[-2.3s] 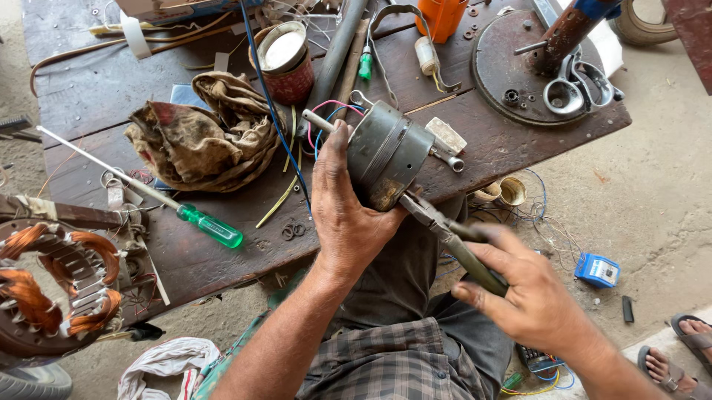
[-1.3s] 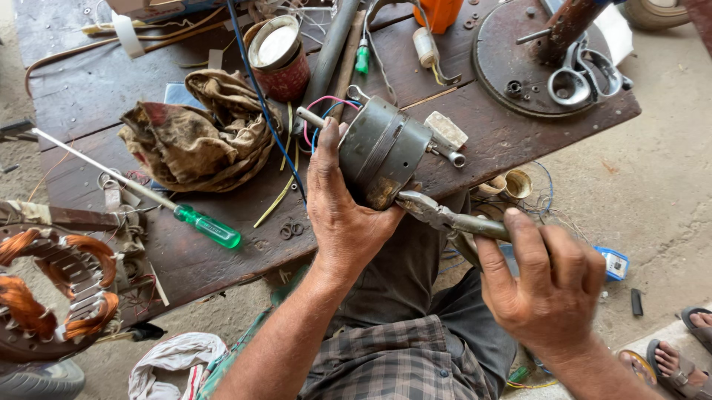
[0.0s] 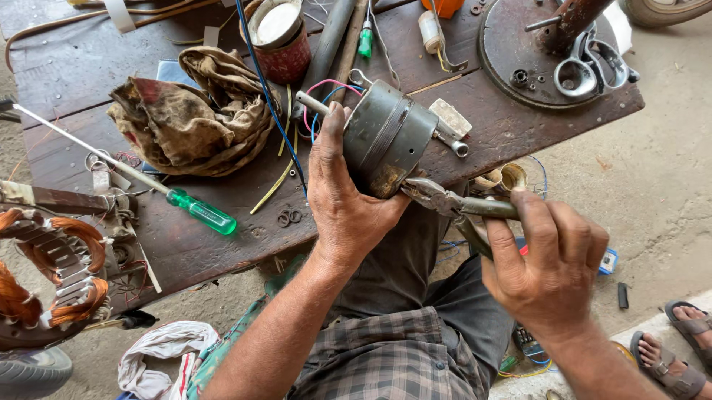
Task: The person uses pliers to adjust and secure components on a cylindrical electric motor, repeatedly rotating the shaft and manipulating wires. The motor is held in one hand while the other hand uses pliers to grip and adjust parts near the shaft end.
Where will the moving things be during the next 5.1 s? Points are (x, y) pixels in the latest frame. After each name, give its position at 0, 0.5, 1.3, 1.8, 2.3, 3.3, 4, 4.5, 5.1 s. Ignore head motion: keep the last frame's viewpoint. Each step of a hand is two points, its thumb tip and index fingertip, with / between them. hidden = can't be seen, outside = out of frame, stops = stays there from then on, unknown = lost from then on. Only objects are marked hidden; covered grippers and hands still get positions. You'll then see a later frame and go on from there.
pliers with olive-green handles: (467, 212) (462, 225) (462, 227) (467, 216) (462, 215) (462, 215) (461, 215) (460, 214) (459, 223)
right hand: (490, 229)/(494, 216) (465, 281)/(465, 238) (459, 286)/(467, 240) (485, 245)/(493, 221) (461, 249)/(479, 220) (482, 239)/(492, 223) (477, 235)/(491, 222) (474, 229)/(495, 218) (457, 274)/(475, 235)

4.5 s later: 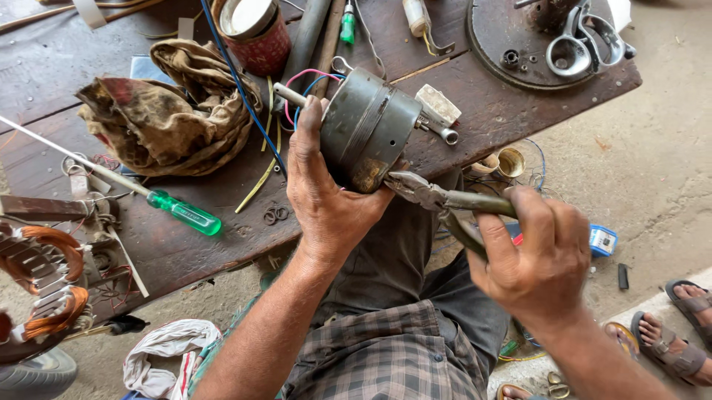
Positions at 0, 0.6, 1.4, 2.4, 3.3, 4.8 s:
pliers with olive-green handles: (452, 207) (451, 216) (447, 221) (535, 253) (466, 181) (497, 103)
left hand: (405, 170)/(314, 106) (398, 166)/(318, 107) (397, 170)/(323, 109) (387, 168)/(325, 98) (390, 171)/(310, 104) (398, 178)/(310, 103)
right hand: (467, 222)/(488, 210) (450, 270)/(468, 229) (446, 275)/(462, 229) (524, 284)/(522, 276) (494, 208)/(496, 184) (392, 157)/(411, 140)

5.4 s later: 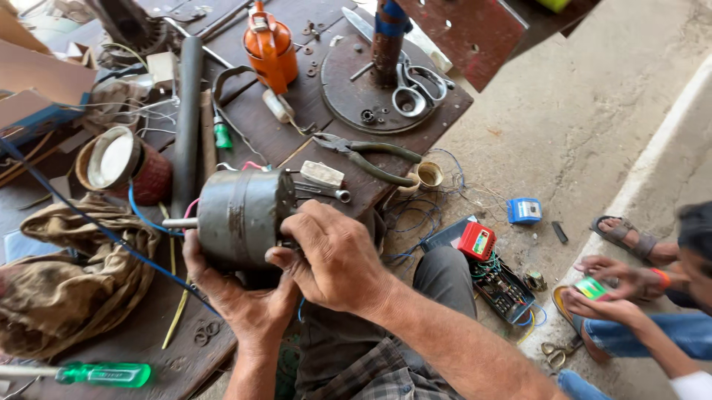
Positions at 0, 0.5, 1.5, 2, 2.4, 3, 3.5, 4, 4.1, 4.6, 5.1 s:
pliers with olive-green handles: (363, 154) (363, 154) (371, 176) (349, 253) (343, 251) (338, 251) (337, 249) (344, 250) (343, 250) (344, 250) (337, 247)
left hand: (295, 253)/(194, 236) (298, 251)/(198, 235) (286, 250)/(206, 226) (290, 246)/(172, 238) (292, 241)/(157, 241) (295, 241)/(165, 236) (295, 239)/(170, 231) (301, 232)/(185, 224) (303, 231)/(186, 223) (298, 231)/(186, 220) (293, 227)/(181, 221)
right hand: (270, 253)/(292, 235) (261, 241)/(294, 237) (370, 189)/(389, 180) (368, 290)/(364, 258) (378, 266)/(364, 245) (371, 261)/(362, 240) (373, 265)/(365, 244) (377, 268)/(374, 239) (372, 262)/(374, 236) (371, 263)/(376, 236) (373, 271)/(371, 242)

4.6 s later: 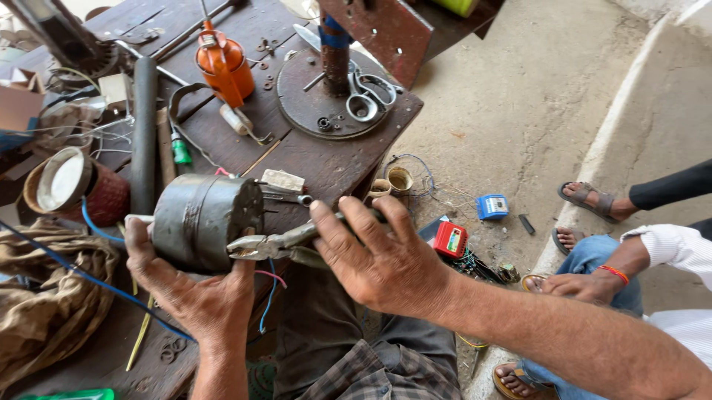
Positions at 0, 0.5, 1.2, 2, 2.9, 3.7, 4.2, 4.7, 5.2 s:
pliers with olive-green handles: (294, 243) (289, 243) (291, 240) (300, 245) (300, 241) (299, 248) (298, 242) (297, 229) (291, 227)
left hand: (255, 235)/(135, 230) (248, 230)/(128, 230) (247, 236)/(120, 225) (254, 230)/(140, 224) (248, 230)/(122, 221) (251, 230)/(122, 220) (250, 228)/(119, 219) (246, 230)/(125, 216) (247, 225)/(120, 210)
right hand: (322, 254)/(323, 227) (327, 262)/(321, 235) (329, 274)/(319, 238) (330, 280)/(320, 242) (341, 276)/(316, 245) (326, 289)/(314, 251) (329, 285)/(323, 245) (341, 260)/(324, 233) (326, 228)/(321, 209)

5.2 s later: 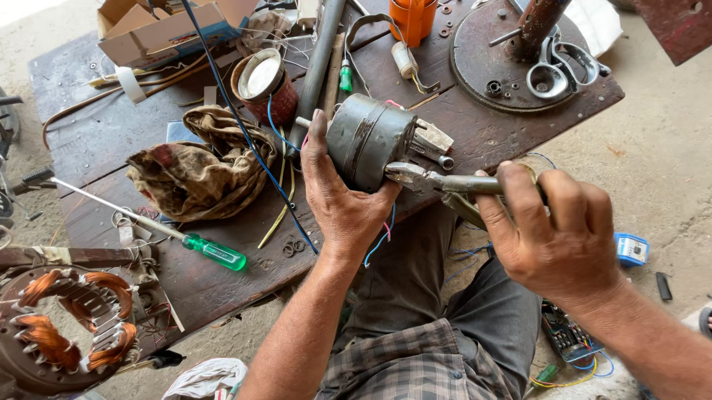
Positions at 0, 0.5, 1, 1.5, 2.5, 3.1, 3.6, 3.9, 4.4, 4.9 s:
pliers with olive-green handles: (452, 188) (449, 185) (452, 195) (452, 189) (455, 190) (452, 188) (445, 187) (457, 193) (450, 195) (453, 207)
right hand: (488, 203)/(495, 182) (489, 194)/(491, 174) (466, 244)/(478, 202) (494, 220)/(490, 191) (496, 214)/(488, 180) (484, 216)/(485, 184) (481, 216)/(486, 189) (495, 227)/(489, 193) (487, 227)/(478, 195) (463, 255)/(472, 229)

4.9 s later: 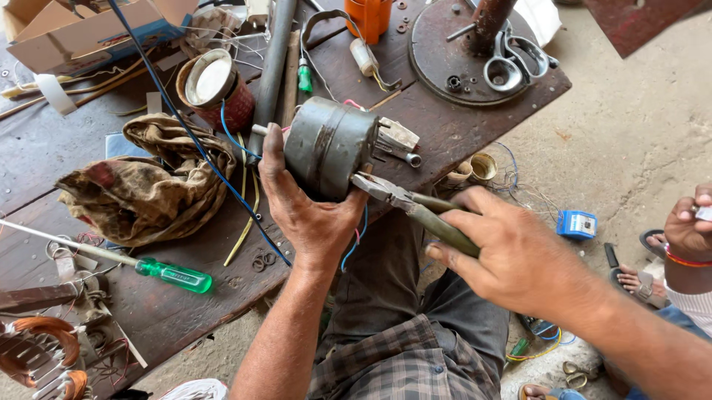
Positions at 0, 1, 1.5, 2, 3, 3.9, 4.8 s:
pliers with olive-green handles: (422, 210) (413, 216) (419, 196) (414, 199) (410, 202) (411, 200) (427, 218)
left hand: (366, 174)/(272, 130) (365, 174)/(268, 130) (370, 177)/(271, 133) (366, 176)/(270, 134) (361, 174)/(263, 142) (363, 177)/(265, 136) (357, 191)/(282, 143)
right hand: (436, 257)/(442, 230) (427, 268)/(427, 236) (451, 218)/(446, 196) (437, 227)/(436, 199) (447, 224)/(449, 202) (451, 217)/(444, 201) (441, 264)/(448, 223)

